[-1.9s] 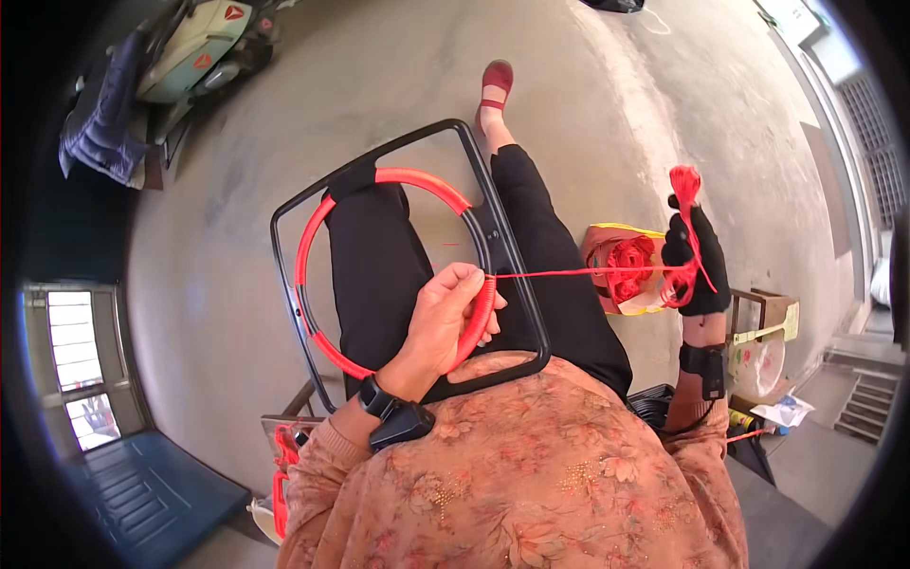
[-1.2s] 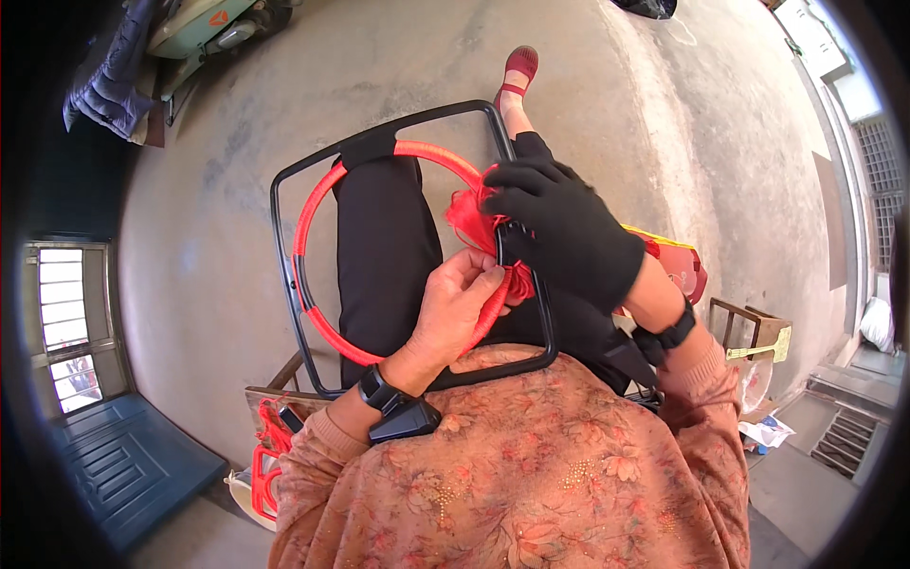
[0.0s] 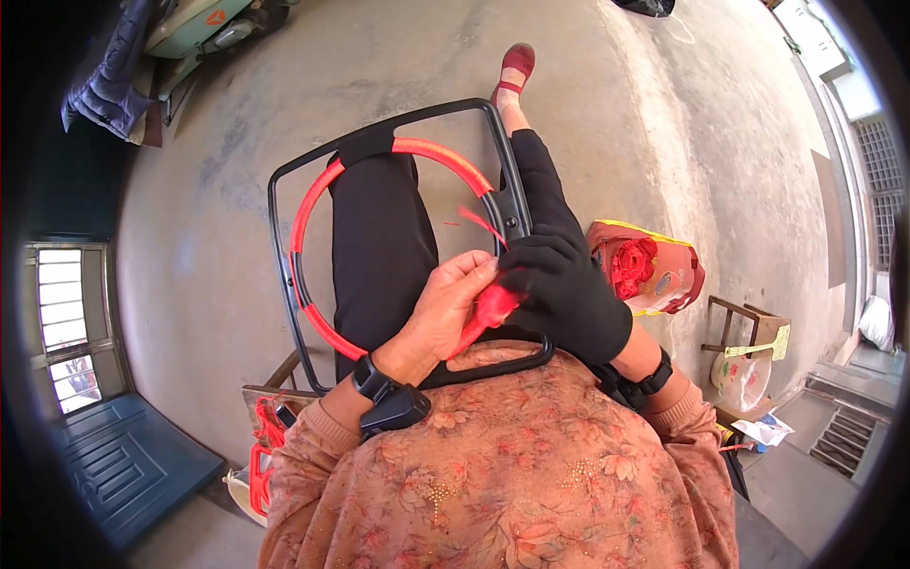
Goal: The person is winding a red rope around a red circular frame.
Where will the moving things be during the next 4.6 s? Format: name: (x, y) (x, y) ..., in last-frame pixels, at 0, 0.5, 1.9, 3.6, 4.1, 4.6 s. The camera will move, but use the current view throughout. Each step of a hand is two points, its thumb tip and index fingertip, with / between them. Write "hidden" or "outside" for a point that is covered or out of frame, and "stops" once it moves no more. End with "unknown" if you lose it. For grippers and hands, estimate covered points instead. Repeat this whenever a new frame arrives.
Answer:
red rope bundle: (498, 302) (704, 249) (552, 291) (562, 291) (693, 289) (481, 176)
right hand: (520, 305)/(516, 261) (708, 226)/(688, 215) (570, 292)/(561, 260) (573, 292)/(567, 260) (714, 285)/(700, 251) (481, 237)/(462, 214)

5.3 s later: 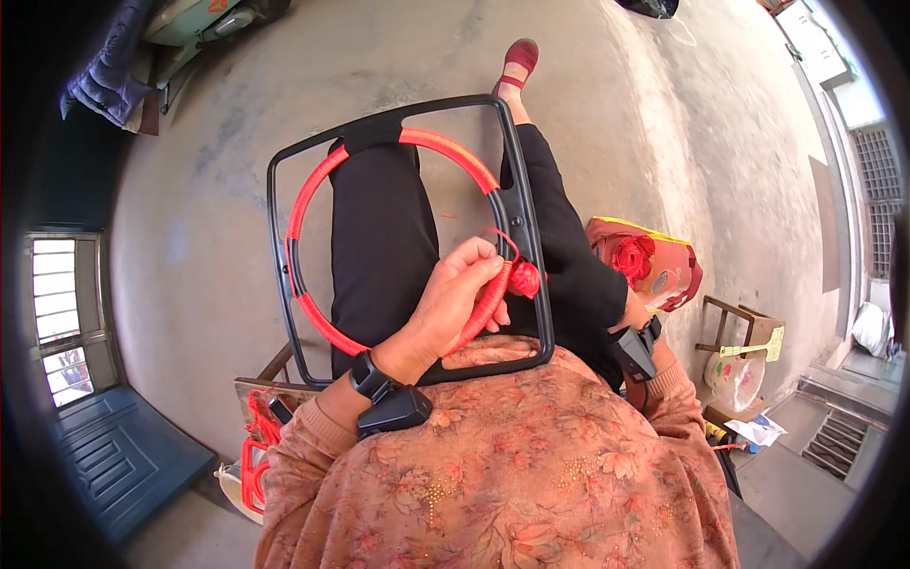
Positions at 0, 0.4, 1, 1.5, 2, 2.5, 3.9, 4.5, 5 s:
red rope bundle: (525, 279) (615, 249) (704, 284) (676, 268) (486, 236) (481, 233) (511, 211) (664, 239) (677, 269)
left hand: (495, 257)/(502, 268) (495, 257)/(501, 272) (485, 247)/(491, 259) (491, 246)/(499, 263) (466, 236)/(510, 262) (471, 235)/(503, 256) (473, 247)/(492, 260) (491, 261)/(497, 272) (491, 259)/(503, 265)
right hand: (527, 284)/(505, 254) (622, 242)/(618, 226) (717, 270)/(705, 263) (691, 267)/(677, 251) (503, 214)/(484, 202) (529, 227)/(525, 172) (529, 218)/(530, 184) (691, 239)/(680, 234) (692, 248)/(683, 239)

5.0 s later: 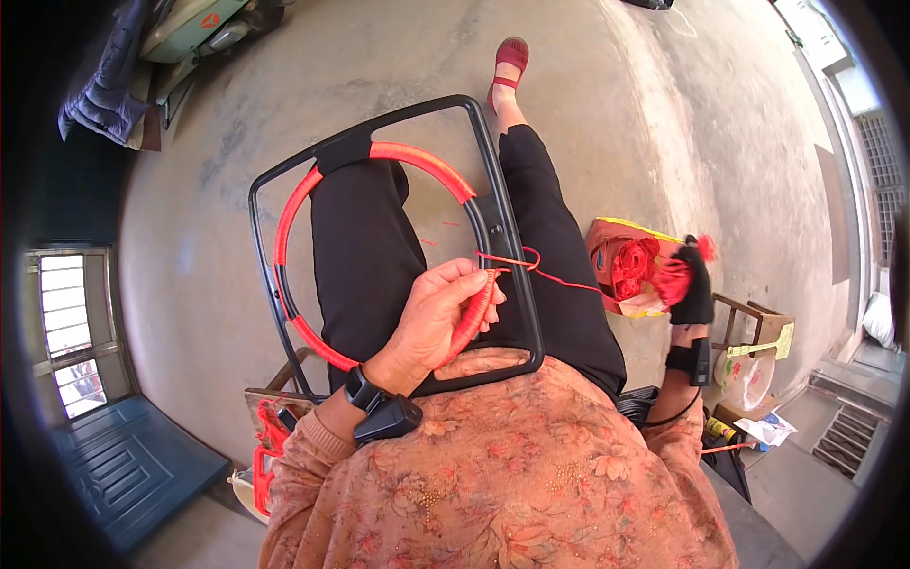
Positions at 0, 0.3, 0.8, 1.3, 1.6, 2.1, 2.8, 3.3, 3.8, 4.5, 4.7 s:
red rope bundle: (680, 270) (564, 276) (596, 270) (551, 257) (550, 261) (548, 264) (604, 263) (623, 268) (493, 165) (434, 214) (450, 213)
left hand: (478, 272)/(491, 277) (465, 259)/(489, 277) (477, 268)/(489, 276) (487, 283)/(477, 273) (488, 281)/(478, 271) (477, 274)/(477, 286) (493, 271)/(498, 288) (511, 283)/(513, 293) (472, 242)/(514, 290) (449, 235)/(520, 284) (456, 239)/(510, 292)
right hand: (695, 249)/(686, 238) (550, 260)/(534, 241) (630, 219)/(618, 231) (523, 248)/(528, 253) (523, 245)/(528, 253) (521, 247)/(525, 252) (605, 225)/(602, 235) (625, 227)/(619, 235) (542, 199)/(521, 169) (499, 251)/(484, 228) (523, 251)/(513, 231)

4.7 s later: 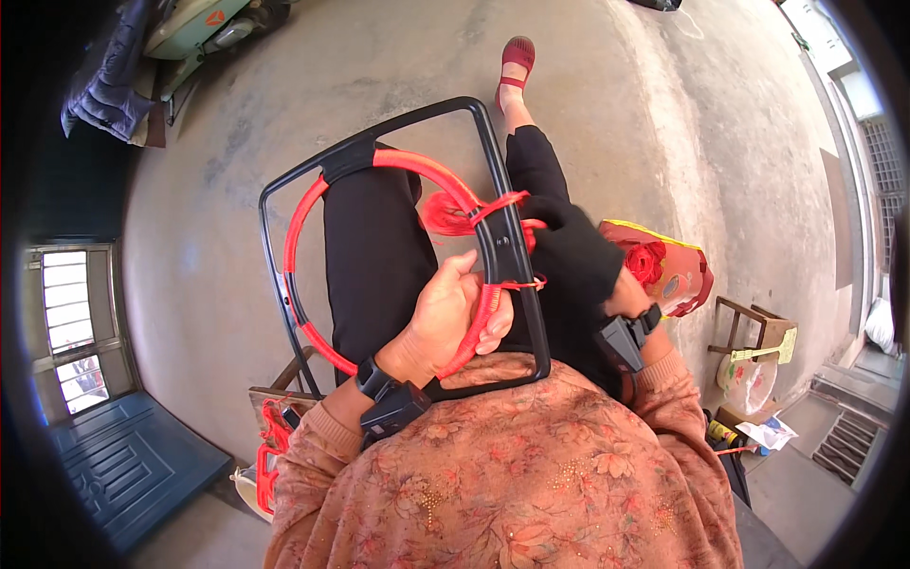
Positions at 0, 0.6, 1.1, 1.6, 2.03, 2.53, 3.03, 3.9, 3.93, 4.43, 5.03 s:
red rope bundle: (462, 216) (732, 267) (618, 302) (563, 269) (553, 277) (553, 271) (560, 276) (559, 281) (556, 283) (566, 288) (727, 286)
left hand: (468, 243)/(522, 297) (519, 278)/(510, 297) (520, 279)/(519, 298) (523, 276)/(513, 298) (496, 283)/(486, 267) (494, 282)/(482, 274) (491, 273)/(491, 288) (510, 287)/(510, 269) (513, 287)/(511, 273) (517, 286)/(518, 292) (514, 277)/(513, 291)
right hand: (535, 256)/(526, 235) (758, 258)/(732, 234) (589, 309)/(590, 296) (550, 281)/(555, 262) (546, 288)/(547, 268) (543, 284)/(544, 265) (548, 289)/(550, 269) (551, 299)/(542, 271) (547, 298)/(538, 271) (557, 299)/(550, 272) (742, 263)/(731, 257)

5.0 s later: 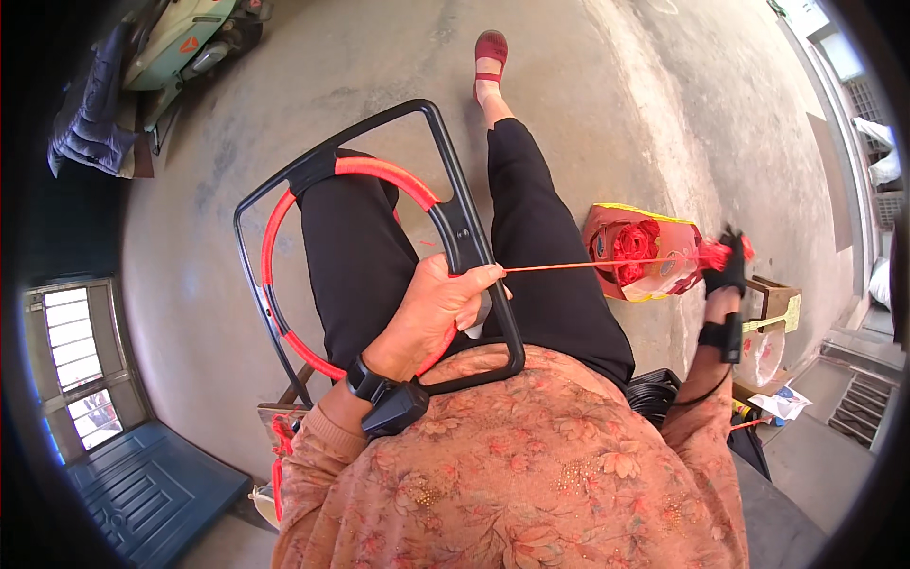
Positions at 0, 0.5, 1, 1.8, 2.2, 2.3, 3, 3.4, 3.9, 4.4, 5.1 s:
red rope bundle: (719, 255) (495, 328) (442, 274) (643, 240) (553, 259) (584, 254) (549, 259) (566, 252) (567, 182) (416, 233) (759, 231)
left hand: (495, 269)/(496, 283) (443, 261)/(455, 253) (440, 274)/(424, 252) (450, 261)/(449, 262) (435, 261)/(434, 270) (431, 262)/(430, 271) (428, 253)/(435, 255) (439, 264)/(445, 273) (444, 263)/(455, 266) (445, 264)/(449, 243) (441, 263)/(437, 235)
right hand: (732, 230)/(720, 225) (519, 331)/(502, 297) (463, 245)/(457, 210) (643, 226)/(631, 211) (542, 272)/(549, 264) (565, 257)/(569, 258) (539, 267)/(530, 251) (580, 195)/(571, 215) (564, 189)/(566, 166) (523, 272)/(508, 252) (778, 230)/(760, 216)

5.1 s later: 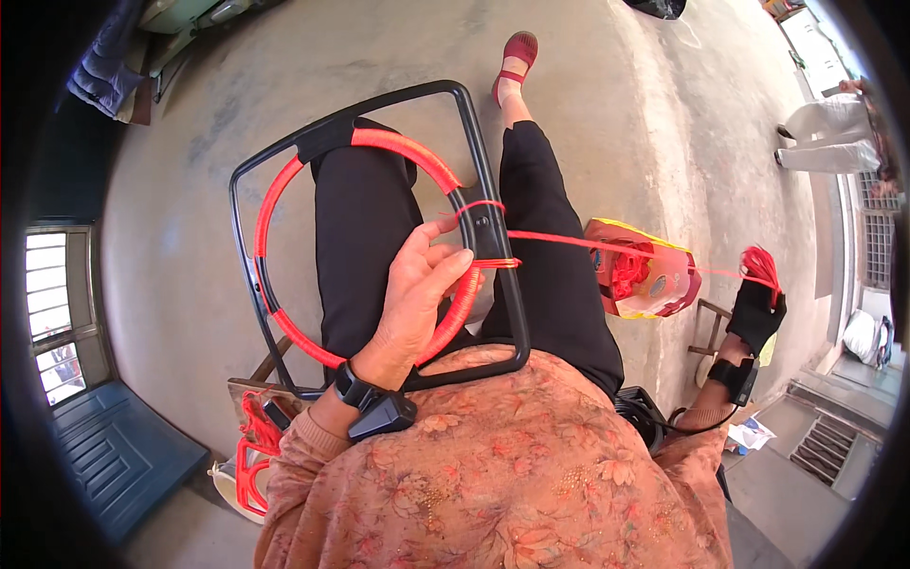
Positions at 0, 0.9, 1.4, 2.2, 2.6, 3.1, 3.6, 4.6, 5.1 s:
red rope bundle: (759, 275) (687, 272) (573, 275) (440, 237) (540, 236) (727, 262) (545, 279) (599, 194) (426, 223)
left hand: (467, 253)/(463, 222) (471, 252)/(466, 249) (473, 255)/(470, 257) (440, 238)/(438, 222) (448, 241)/(441, 229) (457, 231)/(460, 230) (444, 231)/(456, 232) (455, 241)/(463, 238) (453, 248)/(461, 229)
right hand: (777, 278)/(762, 262) (679, 245)/(673, 234) (543, 276)/(543, 270) (517, 225)/(526, 181) (540, 234)/(541, 208) (744, 259)/(732, 253) (545, 278)/(536, 250) (589, 207)/(601, 190) (511, 255)/(504, 234)

